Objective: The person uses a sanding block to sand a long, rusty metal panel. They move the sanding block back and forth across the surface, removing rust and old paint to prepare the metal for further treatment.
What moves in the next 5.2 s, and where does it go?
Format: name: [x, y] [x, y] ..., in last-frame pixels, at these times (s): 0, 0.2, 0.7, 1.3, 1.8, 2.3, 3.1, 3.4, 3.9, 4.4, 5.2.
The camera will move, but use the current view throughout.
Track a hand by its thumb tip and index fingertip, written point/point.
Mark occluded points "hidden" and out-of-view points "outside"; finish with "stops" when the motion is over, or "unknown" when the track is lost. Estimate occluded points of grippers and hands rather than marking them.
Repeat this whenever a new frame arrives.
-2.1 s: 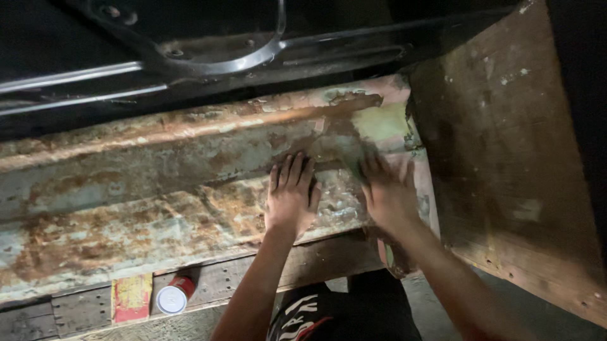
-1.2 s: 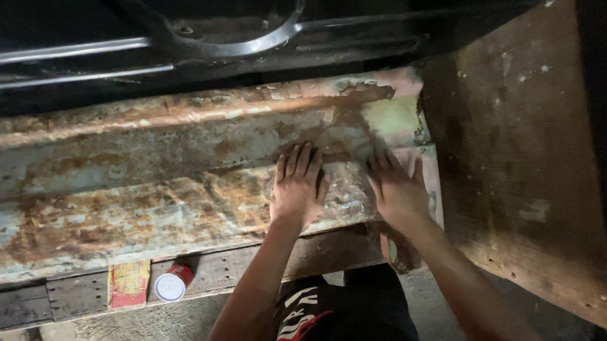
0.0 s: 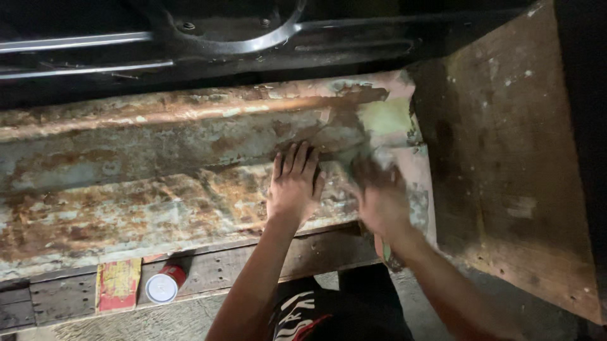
folded gray-green sandpaper: [369, 169] [373, 156] [374, 135] [363, 166] [365, 173] [361, 173] [371, 151] [409, 121] [405, 116] [377, 116] [401, 111]
right hand: [350, 184]/[358, 159] [365, 176]/[381, 178] [371, 164]/[381, 181] [358, 187]/[360, 160] [362, 190]/[365, 167] [359, 194]/[360, 170] [363, 170]/[368, 147] [395, 149]/[401, 157] [388, 137]/[396, 153] [373, 124]/[382, 124] [382, 133]/[382, 133]

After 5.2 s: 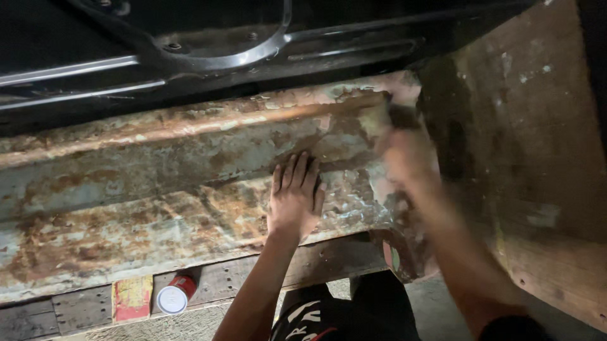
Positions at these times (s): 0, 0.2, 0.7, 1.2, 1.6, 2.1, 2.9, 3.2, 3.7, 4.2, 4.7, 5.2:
folded gray-green sandpaper: [402, 117] [365, 124] [383, 141] [382, 142] [441, 179] [453, 184] [350, 200] [395, 136] [382, 142] [362, 181] [377, 172] [393, 169]
left hand: [321, 185]/[313, 160] [322, 185]/[313, 158] [321, 184]/[313, 158] [321, 183]/[313, 157] [323, 187]/[317, 159] [323, 197]/[314, 162] [321, 197]/[317, 166] [317, 196]/[315, 164] [317, 193]/[314, 164] [315, 190]/[310, 163] [313, 181]/[306, 156] [311, 183]/[306, 162]
right hand: [383, 140]/[384, 141] [370, 147]/[368, 141] [381, 173]/[388, 166] [378, 158]/[376, 162] [448, 190]/[446, 176] [444, 195]/[448, 179] [387, 202]/[385, 186] [404, 161]/[401, 137] [387, 171]/[380, 135] [372, 200]/[367, 176] [375, 191]/[362, 168] [389, 196]/[383, 169]

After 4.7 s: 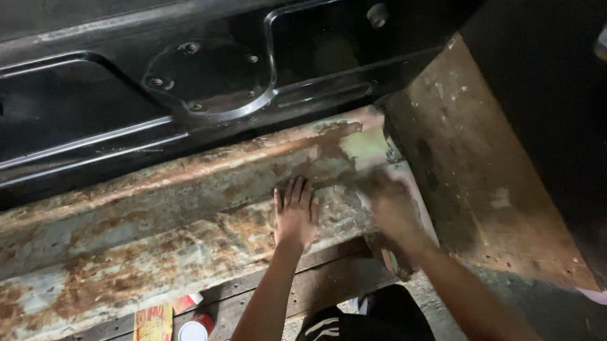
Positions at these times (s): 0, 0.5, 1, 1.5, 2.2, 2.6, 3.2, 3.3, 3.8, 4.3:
folded gray-green sandpaper: [370, 182] [384, 178] [393, 192] [385, 233] [373, 205] [365, 208] [381, 204] [379, 188] [374, 195] [392, 208]
left hand: [316, 197]/[307, 177] [314, 201]/[307, 183] [317, 209]/[306, 186] [312, 209]/[303, 186] [322, 212]/[310, 189] [324, 212]/[316, 189] stops
right hand: [372, 199]/[357, 181] [385, 202]/[375, 179] [396, 211]/[389, 187] [401, 229]/[387, 206] [394, 215]/[377, 195] [384, 220]/[375, 214] [390, 227]/[380, 200] [392, 218]/[381, 195] [386, 218]/[375, 193] [401, 228]/[387, 207]

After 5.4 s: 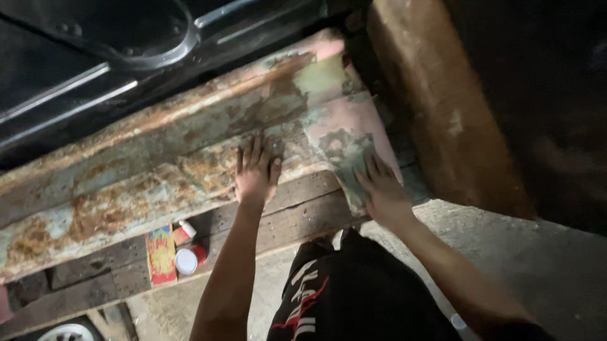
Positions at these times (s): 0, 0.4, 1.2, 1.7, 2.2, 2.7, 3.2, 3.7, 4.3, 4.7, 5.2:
folded gray-green sandpaper: [358, 174] [366, 178] [345, 179] [327, 174] [338, 182] [359, 182] [362, 161] [347, 139] [304, 171] [302, 175] [303, 168]
right hand: [365, 197]/[354, 166] [378, 197]/[364, 170] [356, 200]/[340, 166] [335, 197]/[325, 168] [337, 210]/[327, 181] [362, 195]/[360, 167] [352, 181]/[358, 154] [332, 163]/[336, 136] [308, 185]/[300, 159] [312, 181]/[302, 155] [304, 183]/[296, 154]

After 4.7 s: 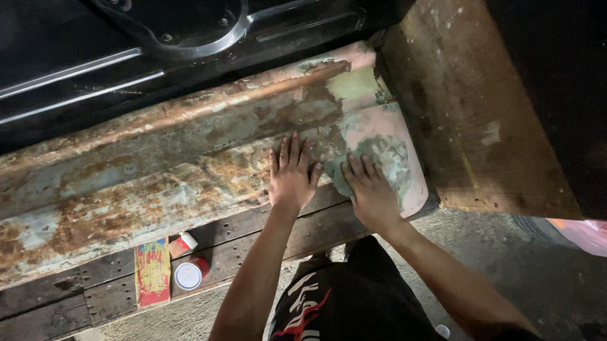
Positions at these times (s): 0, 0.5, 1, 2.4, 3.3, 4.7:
folded gray-green sandpaper: [348, 175] [352, 167] [364, 155] [387, 195] [381, 194] [419, 131]
right hand: [357, 181]/[349, 155] [351, 182]/[346, 153] [361, 178]/[355, 150] [377, 166]/[390, 143] [366, 171]/[371, 146] [408, 134]/[417, 123]

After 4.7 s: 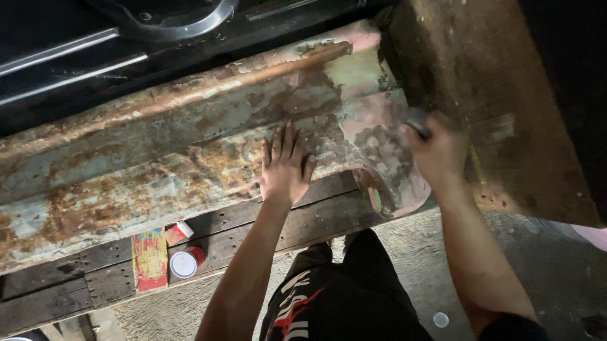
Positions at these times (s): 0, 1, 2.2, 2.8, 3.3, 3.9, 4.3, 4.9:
folded gray-green sandpaper: [415, 123] [356, 155] [344, 165] [370, 142] [400, 122] [373, 147] [387, 131] [441, 101]
left hand: [311, 158]/[300, 130] [309, 160]/[296, 131] [307, 158]/[295, 130] [307, 158]/[295, 129] [308, 158]/[297, 137] [305, 157]/[296, 130] [304, 156]/[294, 130] [418, 201]/[411, 171]
right hand: [403, 127]/[414, 115] [348, 156]/[337, 145] [356, 167]/[340, 151] [377, 158]/[370, 142] [396, 147]/[393, 143] [378, 169]/[369, 164] [396, 127]/[390, 108] [443, 111]/[441, 94]

